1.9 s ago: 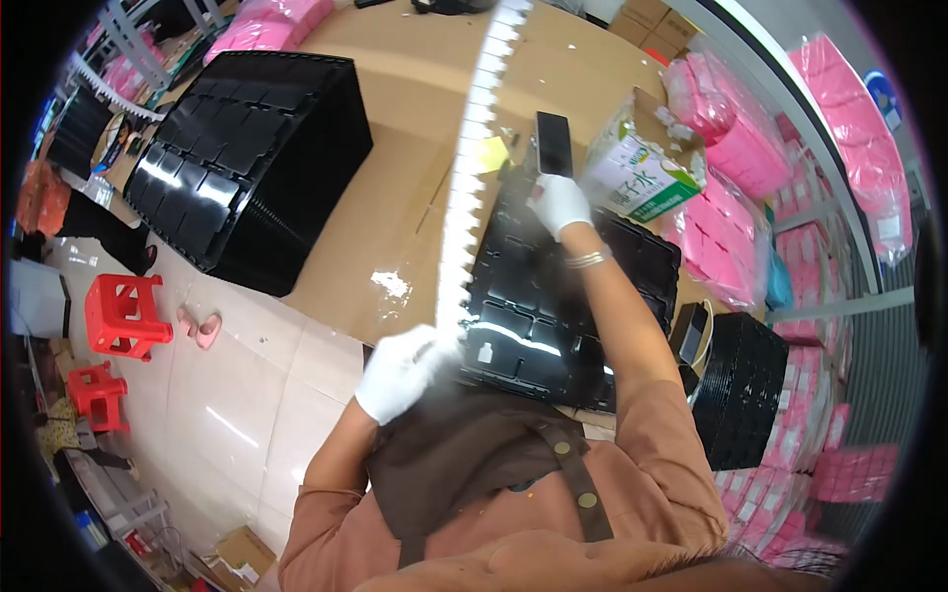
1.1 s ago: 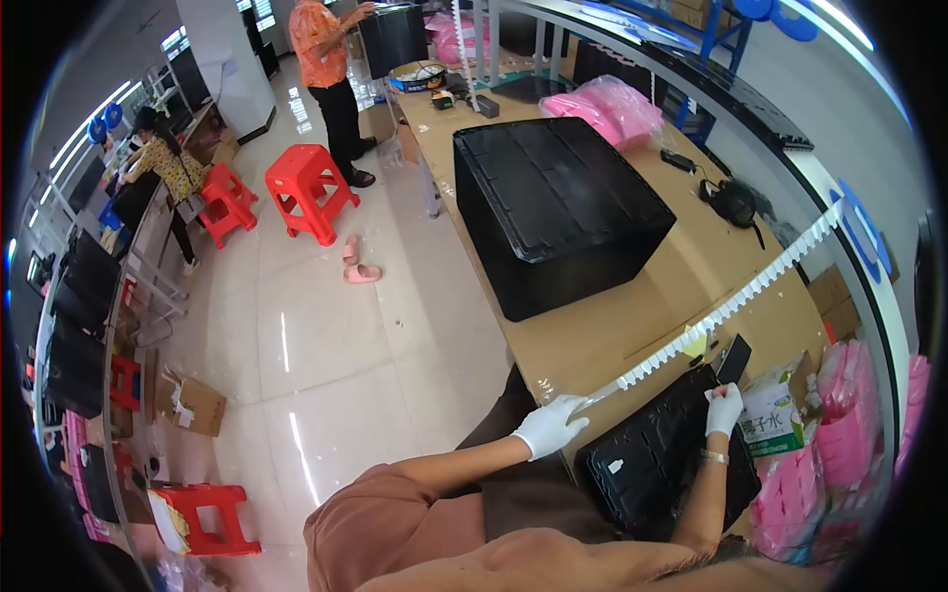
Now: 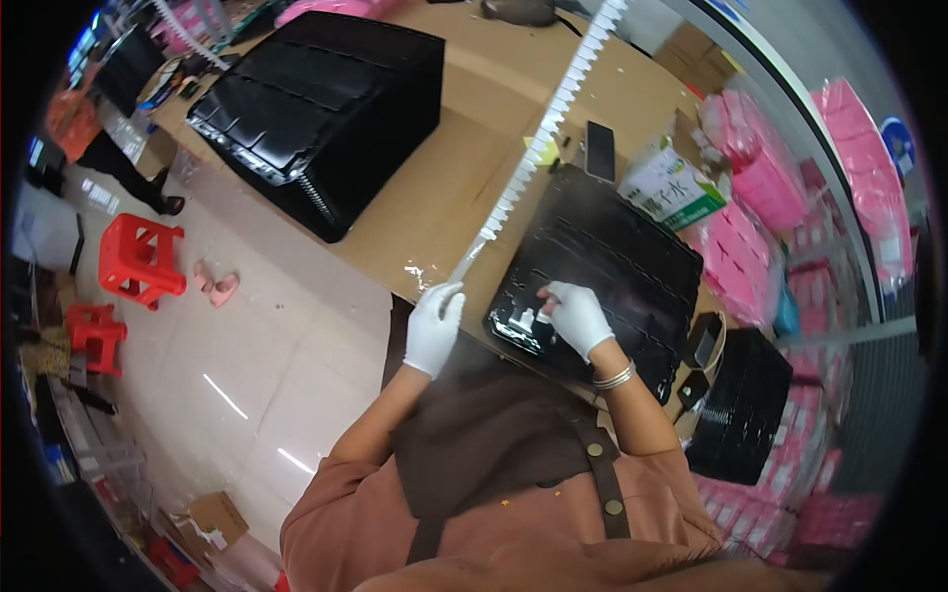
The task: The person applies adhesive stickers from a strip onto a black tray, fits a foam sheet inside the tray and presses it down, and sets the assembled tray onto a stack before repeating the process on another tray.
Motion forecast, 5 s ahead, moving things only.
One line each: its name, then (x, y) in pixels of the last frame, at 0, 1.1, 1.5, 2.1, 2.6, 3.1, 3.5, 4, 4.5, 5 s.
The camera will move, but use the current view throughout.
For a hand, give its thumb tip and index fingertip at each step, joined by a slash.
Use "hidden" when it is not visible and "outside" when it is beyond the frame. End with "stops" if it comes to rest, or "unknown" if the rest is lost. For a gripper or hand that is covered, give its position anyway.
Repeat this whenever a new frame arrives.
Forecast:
white sticker strip: (539, 145) (516, 162) (516, 166) (522, 156) (543, 115) (569, 67) (565, 76) (566, 79) (564, 112) (564, 112)
pink foam sheet: (736, 259) (736, 259) (736, 259) (736, 259) (736, 259) (736, 259) (738, 255) (736, 253) (622, 260) (617, 270)
left hand: (459, 299)/(457, 288) (460, 296)/(460, 286) (458, 294)/(459, 284) (448, 291)/(448, 285) (417, 273)/(418, 265) (491, 245)/(492, 237) (513, 244)/(512, 237) (462, 257)/(465, 236) (578, 262)/(576, 270) (571, 260)/(568, 269)
right hand: (556, 304)/(544, 298) (533, 316)/(536, 314) (531, 319)/(535, 316) (576, 281)/(576, 281) (740, 175)/(740, 174) (715, 262)/(717, 252) (708, 260)/(708, 259) (790, 266)/(786, 261) (622, 349)/(618, 328) (688, 311)/(683, 313)

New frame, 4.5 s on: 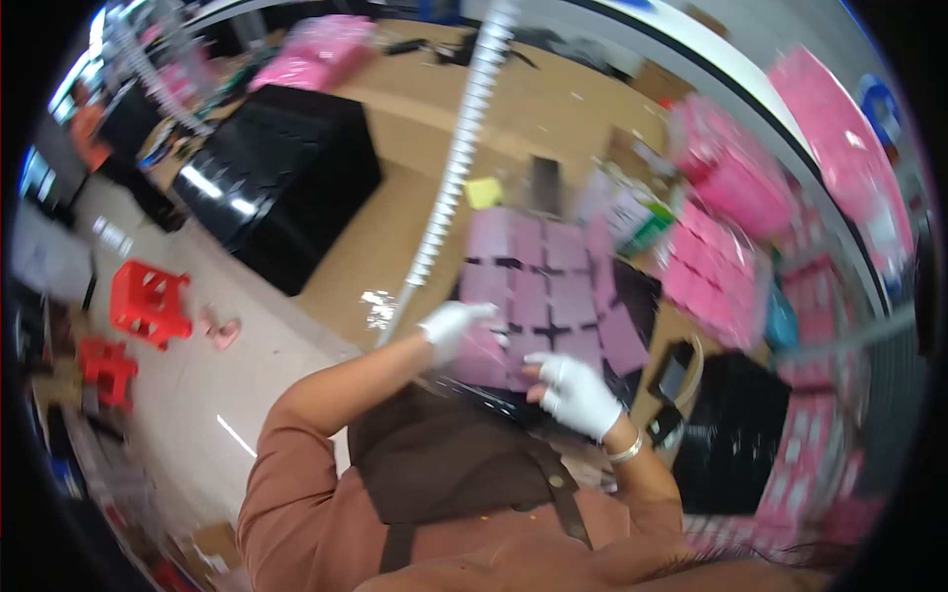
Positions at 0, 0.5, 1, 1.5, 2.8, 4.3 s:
black plastic tray: (545, 333) (545, 333) (545, 333) (545, 333) (545, 333) (557, 309)
pink foam sheet: (545, 299) (554, 308) (558, 327) (554, 326) (554, 326) (557, 310)
left hand: (494, 306)/(499, 312) (489, 303)/(492, 313) (491, 313)/(471, 285) (463, 331)/(460, 286) (529, 268)/(523, 236) (463, 342)/(451, 327)
right hand: (536, 392)/(532, 371) (639, 344)/(634, 346) (618, 397)/(617, 414) (648, 393)/(649, 397) (613, 321)/(638, 297) (620, 409)/(631, 417)

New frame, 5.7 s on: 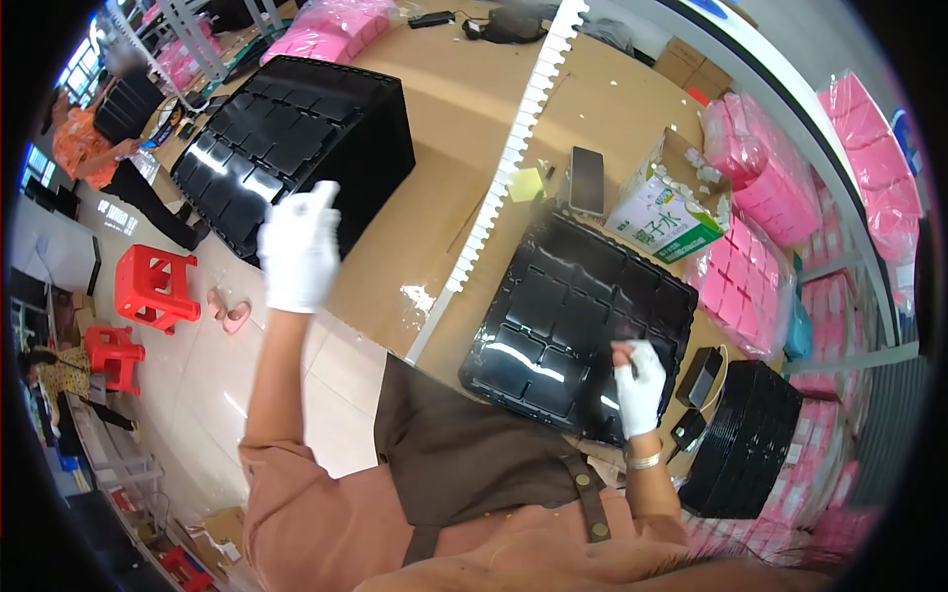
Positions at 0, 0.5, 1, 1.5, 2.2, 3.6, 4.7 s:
white sticker strip: (512, 152) (473, 155) (443, 153) (456, 160) (439, 182) (489, 171) (489, 165)
small white sticker: hidden (482, 279) (530, 244) (542, 239) (556, 234) stops
left hand: (334, 214)/(334, 187) (483, 240)/(482, 245) (447, 238)/(452, 239) (464, 255)/(466, 261) (452, 257)/(461, 258) (534, 281)/(533, 278) (502, 279)/(509, 279)
right hand: (618, 354)/(616, 349) (483, 283)/(483, 279) (539, 240)/(543, 235) (505, 261)/(513, 246) (501, 365)/(504, 363) (612, 297)/(625, 282) (640, 422)/(641, 422)

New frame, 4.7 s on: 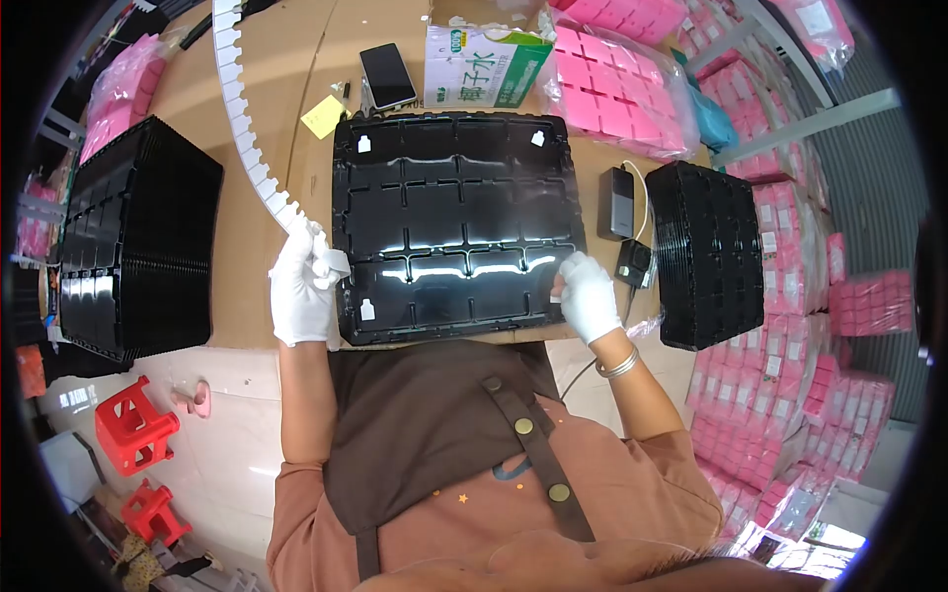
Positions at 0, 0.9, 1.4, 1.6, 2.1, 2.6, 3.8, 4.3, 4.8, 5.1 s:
white sticker strip: (241, 130) (229, 119) (243, 123) (256, 130) (258, 119) (260, 84) stops
pink foam sheet: (615, 89) (615, 89) (615, 89) (615, 89) (615, 89) (615, 89) (615, 89) (614, 83) (499, 164) (460, 197)
left hand: (299, 227)/(310, 221) (289, 240)/(293, 233) (295, 244)/(301, 239) (287, 236)/(278, 225) (324, 283)/(320, 269) (330, 282)/(328, 268) (331, 284)/(329, 270) (331, 276)/(326, 260) (437, 230)/(443, 225) (388, 229)/(394, 234)
right hand: (562, 284)/(563, 284) (548, 133)/(544, 131) (552, 116)/(552, 117) (425, 126)/(420, 127) (369, 136)/(371, 135) (375, 273)/(371, 276) outside (603, 96)/(605, 99) (473, 258)/(468, 246) (570, 222)/(576, 191)

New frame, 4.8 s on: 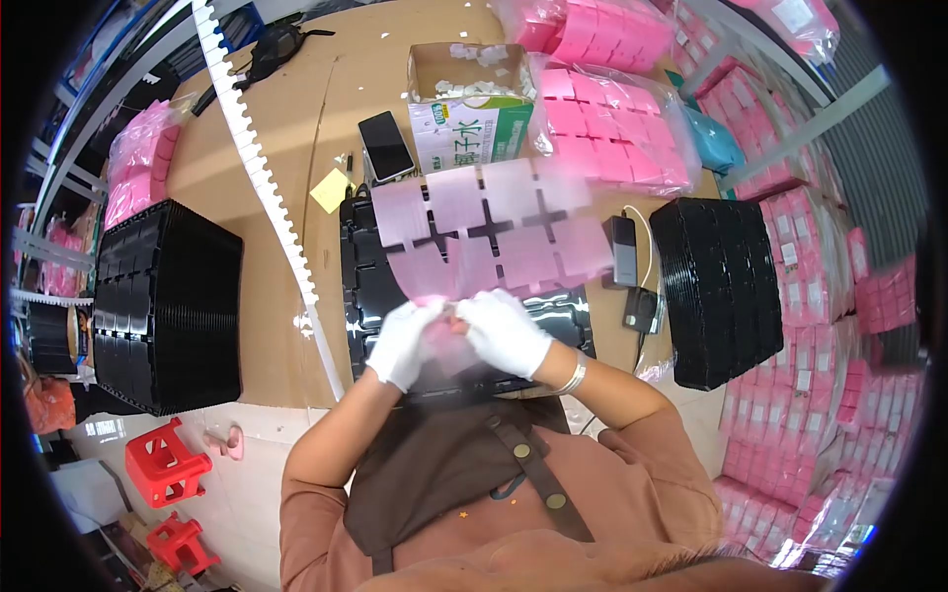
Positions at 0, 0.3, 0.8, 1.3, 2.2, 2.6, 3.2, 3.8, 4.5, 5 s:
pink foam sheet: (489, 237) (456, 270) (461, 275) (463, 287) (462, 285) (462, 285) (462, 285) (461, 290) hidden hidden
left hand: (435, 305)/(442, 298) (391, 306)/(398, 309) (368, 299)/(374, 299) (387, 358)/(357, 324) (406, 247)/(382, 212) (391, 238)/(375, 218) (386, 407)/(392, 387) (383, 376)/(345, 350) (126, 549)/(117, 552) (154, 365)/(149, 359)
right hand: (470, 330)/(465, 319) (565, 284)/(573, 249) (566, 283)/(567, 295) (563, 320)/(571, 331) (501, 237)/(530, 195) (499, 230)/(528, 192) (561, 372)/(559, 351) (562, 345)/(591, 321) (466, 356)/(460, 339) (451, 384)/(447, 375)

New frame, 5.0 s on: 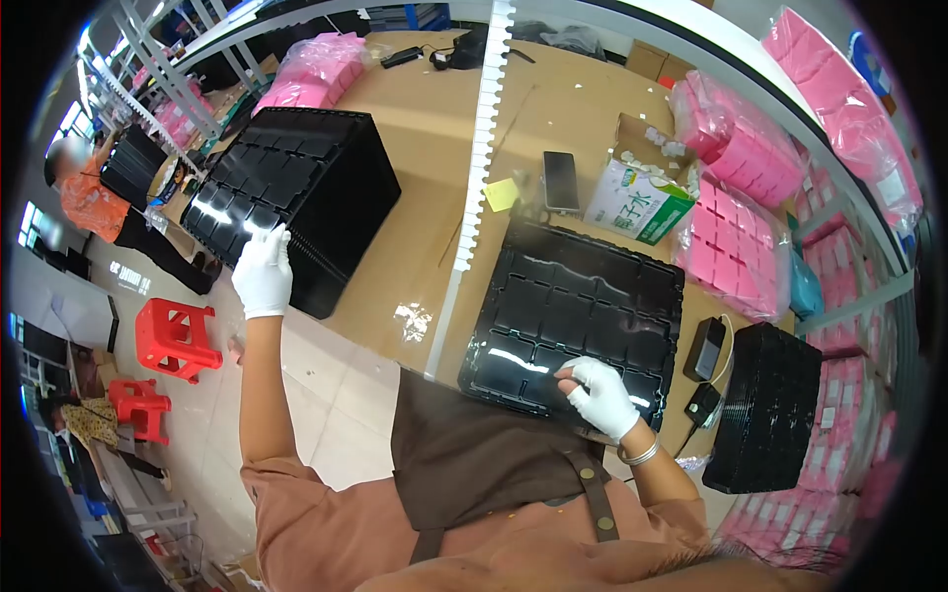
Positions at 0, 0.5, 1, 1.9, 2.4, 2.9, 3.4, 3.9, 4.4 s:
white sticker strip: (483, 141) (502, 111) (381, 133) (466, 140) (434, 151) (479, 149) (437, 181) (454, 207) (462, 203)
black plastic tray: (227, 42) outside outside hidden hidden hidden hidden hidden hidden
small white sticker: hidden hidden hidden hidden (463, 274) (499, 253) (526, 238) stops
left hand: (285, 238)/(282, 230) (477, 233)/(485, 236) (302, 379)/(316, 377) (380, 236)/(403, 217) (425, 248)/(433, 236) (418, 274)/(427, 272) (444, 285)/(452, 280) (420, 290)/(428, 285) (450, 309)/(462, 308)
right hand: (563, 386)/(562, 378) (593, 109)/(588, 100) outside (461, 283)/(455, 269) (469, 283)/(472, 276) (540, 239)/(540, 229) (480, 308)/(480, 307) (497, 361)/(498, 360) (475, 333)/(475, 330)

